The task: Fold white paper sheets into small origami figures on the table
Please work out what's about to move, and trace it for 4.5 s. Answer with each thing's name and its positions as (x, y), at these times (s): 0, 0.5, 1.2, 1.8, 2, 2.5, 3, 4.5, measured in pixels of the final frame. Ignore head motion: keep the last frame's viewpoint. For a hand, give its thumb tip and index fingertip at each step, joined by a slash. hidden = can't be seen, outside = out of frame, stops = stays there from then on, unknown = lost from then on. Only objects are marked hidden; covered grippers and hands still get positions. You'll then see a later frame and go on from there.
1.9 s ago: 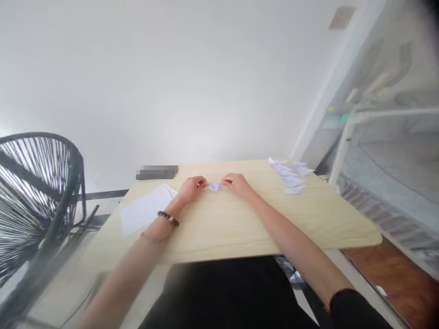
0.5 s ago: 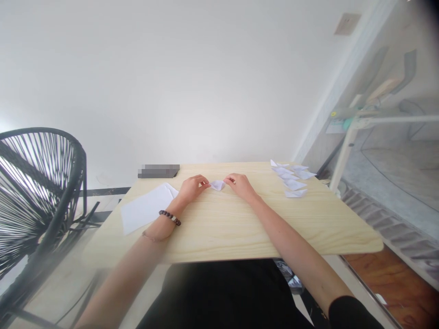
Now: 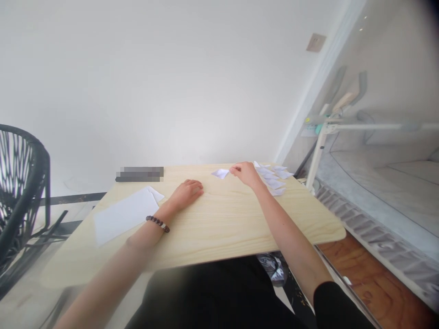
small white origami boat: (221, 174) (287, 175) (293, 184) stops
white paper sheet: (125, 216) (125, 216) (125, 216) (125, 216) (125, 216) (125, 216) (125, 216) (134, 207)
left hand: (203, 192)/(205, 189) (209, 192)/(211, 188) (210, 192)/(211, 188) (209, 193)/(212, 188) (209, 192)/(209, 188) (181, 181)/(185, 179) (145, 186)/(144, 174) (146, 189)/(143, 190)
right hand: (233, 170)/(232, 174) (296, 177)/(294, 178) (301, 183)/(299, 183) (288, 175)/(287, 175) (259, 176)/(257, 177) (206, 184)/(208, 179) stops

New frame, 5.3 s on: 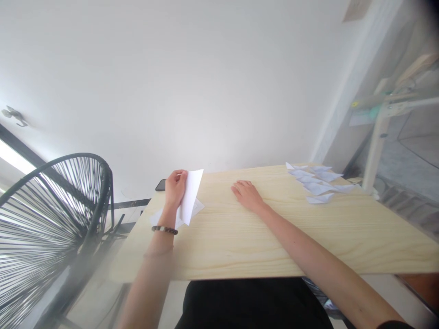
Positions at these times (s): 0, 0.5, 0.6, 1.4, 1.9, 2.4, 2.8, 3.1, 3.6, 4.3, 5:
white paper sheet: (191, 195) (219, 201) (221, 199) (227, 190) (230, 197) stops
left hand: (187, 174)/(188, 175) (208, 184)/(206, 186) (207, 184)/(206, 186) (221, 190)/(225, 186) (214, 182)/(223, 186) (220, 189)/(221, 183) (221, 188)/(223, 186) stops
right hand: (233, 188)/(233, 187) (232, 195)/(230, 197) (233, 193)/(232, 196) (236, 190)/(232, 185) (242, 190)/(230, 185) (244, 180)/(232, 179) (234, 192)/(232, 187) stops

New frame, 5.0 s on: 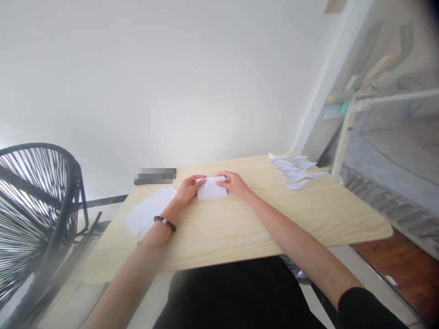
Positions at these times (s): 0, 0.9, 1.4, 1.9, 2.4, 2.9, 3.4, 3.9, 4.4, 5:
left hand: (205, 181)/(206, 178) (206, 180)/(208, 180) (208, 181)/(209, 182) (211, 185)/(212, 184) (211, 183)/(211, 185) (206, 181)/(206, 184) (200, 176)/(201, 180) (207, 181)/(210, 184) (203, 177)/(210, 183) (210, 183)/(213, 185)
right hand: (219, 184)/(216, 178) (219, 184)/(216, 175) (217, 182)/(216, 182) (216, 183)/(215, 185) (217, 183)/(215, 186) (223, 183)/(222, 185) (226, 168)/(219, 179) (218, 177)/(218, 182) (220, 174)/(216, 180) (216, 179)/(216, 183)

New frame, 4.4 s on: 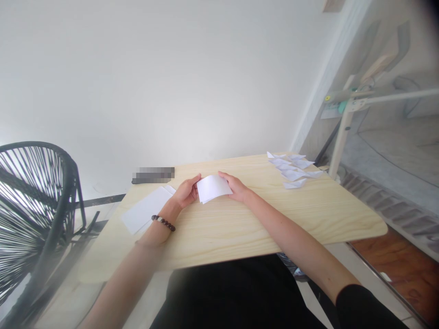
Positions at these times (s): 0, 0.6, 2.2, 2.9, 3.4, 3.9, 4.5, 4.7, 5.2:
white paper sheet: (213, 187) (213, 191) (213, 191) (213, 192) (218, 189) (220, 186) (213, 191) (211, 193) (207, 194)
left hand: (201, 176)/(208, 182) (208, 182)/(211, 184) (198, 174)/(207, 183) (207, 182)/(207, 186) stops
right hand: (218, 173)/(214, 179) (214, 178)/(214, 182) (218, 177)/(220, 186) (216, 180)/(215, 184) (220, 177)/(219, 181) (222, 174)/(222, 179) (217, 178)/(216, 183) (215, 182)/(213, 185) (221, 185)/(220, 191)

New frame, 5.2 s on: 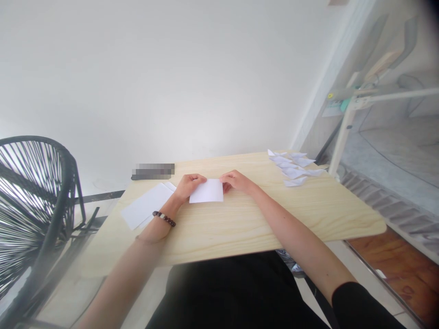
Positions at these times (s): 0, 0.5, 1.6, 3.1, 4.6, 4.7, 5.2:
white paper sheet: (207, 191) (211, 189) (211, 193) (214, 193) (215, 186) stops
right hand: (221, 182)/(220, 188) (219, 175)/(217, 182) (218, 183)/(218, 187) (223, 183)/(228, 188) (221, 181)/(219, 179) (223, 181)/(218, 179) (223, 184)/(214, 182)

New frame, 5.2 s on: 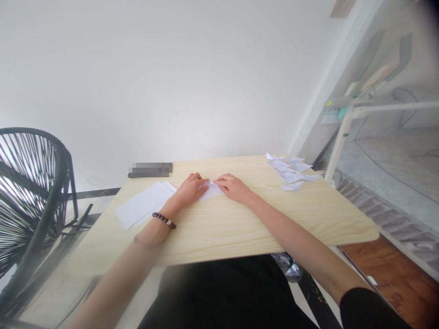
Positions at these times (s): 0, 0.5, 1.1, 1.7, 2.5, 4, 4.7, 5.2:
white paper sheet: (212, 190) (212, 191) (212, 191) (213, 191) (213, 197) (212, 202) (217, 200) (213, 198)
left hand: (208, 187)/(212, 181) (208, 187)/(212, 180) (208, 187)/(213, 182) (209, 187)/(212, 183) (212, 187)/(210, 188) stops
right hand: (221, 186)/(212, 183) (221, 186)/(213, 186) (222, 187)/(214, 187) (224, 187)/(216, 189) (218, 186)/(216, 187) (219, 190)/(221, 196) (225, 187)/(226, 193) (228, 189)/(230, 193)

